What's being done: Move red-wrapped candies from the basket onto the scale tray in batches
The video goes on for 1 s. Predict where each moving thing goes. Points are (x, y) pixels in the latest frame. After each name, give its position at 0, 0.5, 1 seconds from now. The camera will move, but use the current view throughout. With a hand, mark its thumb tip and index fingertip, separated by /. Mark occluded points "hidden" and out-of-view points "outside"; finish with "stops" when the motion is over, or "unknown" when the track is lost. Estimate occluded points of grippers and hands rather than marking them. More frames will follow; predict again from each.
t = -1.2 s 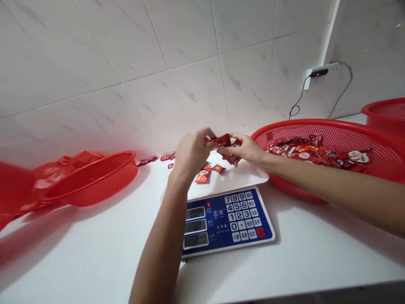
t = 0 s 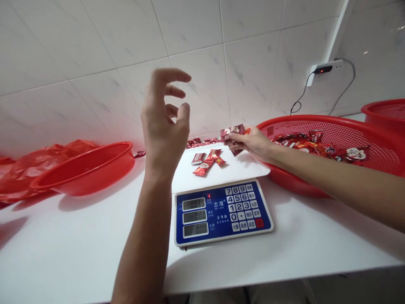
handful of red-wrapped candies: (234, 139) (223, 149) (235, 135)
left hand: (191, 107)/(197, 85) (193, 113)/(195, 92) (185, 106)/(172, 74)
right hand: (226, 135)/(228, 137) (224, 142)/(224, 139) (230, 134)/(229, 125)

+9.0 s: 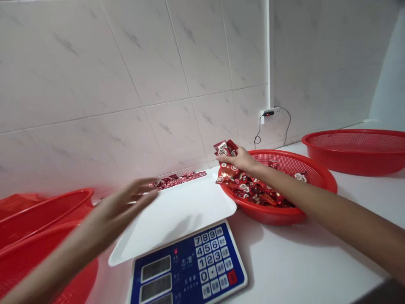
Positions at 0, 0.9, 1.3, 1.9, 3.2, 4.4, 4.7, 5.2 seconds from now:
handful of red-wrapped candies: (227, 159) (207, 181) (203, 182) (197, 188) (189, 207) stops
left hand: (167, 197)/(163, 188) (192, 180)/(186, 171) (200, 179)/(194, 182) (171, 193)/(165, 194) (121, 218)/(132, 217) stops
right hand: (215, 159)/(222, 154) (201, 192)/(200, 182) (203, 195)/(201, 188) (204, 181)/(207, 180) (215, 173)/(218, 170) (218, 170)/(214, 161) (204, 189)/(199, 168) (211, 170)/(210, 160)

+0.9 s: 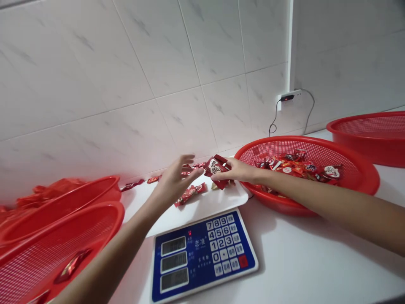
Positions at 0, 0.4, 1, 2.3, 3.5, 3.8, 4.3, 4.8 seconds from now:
handful of red-wrapped candies: (216, 170) (213, 171) (207, 177) (200, 194) stops
left hand: (202, 169)/(196, 160) (209, 168)/(204, 170) (181, 180)/(177, 181) (139, 202)/(148, 201) stops
right hand: (211, 181)/(210, 171) (212, 183)/(211, 176) (214, 169)/(216, 169) (225, 162)/(228, 159) (227, 159)/(223, 151) (214, 177)/(208, 157) (220, 160)/(219, 149) (235, 156)/(232, 153)

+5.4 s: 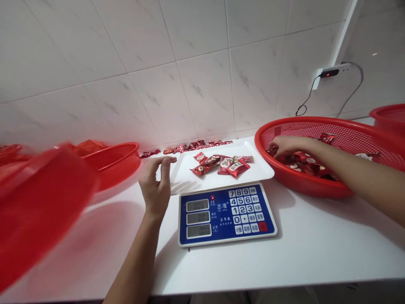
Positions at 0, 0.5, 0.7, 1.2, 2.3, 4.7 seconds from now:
handful of red-wrapped candies: (221, 165) (221, 165) (221, 165) (221, 165) (239, 156) (86, 234)
handful of red-wrapped candies: (273, 150) (262, 122) (252, 136) (258, 128) (256, 132) (233, 151)
left hand: (168, 159)/(175, 161) (179, 143)/(183, 145) (190, 141)/(194, 143) (211, 138)/(205, 139) (255, 170)/(247, 148) (154, 160)/(154, 150)
right hand: (276, 159)/(273, 156) (257, 122)/(260, 115) (244, 142)/(246, 135) (248, 131)/(253, 127) (248, 136)/(252, 132) (232, 154)/(221, 141)

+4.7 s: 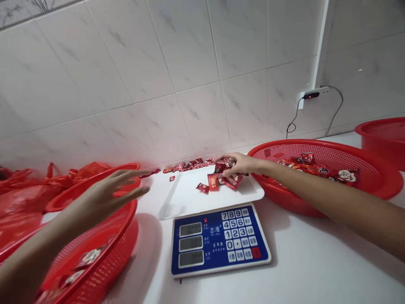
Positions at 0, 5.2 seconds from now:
handful of red-wrapped candies: (224, 173) (222, 187)
right hand: (223, 176)/(213, 163) (223, 164)/(219, 156)

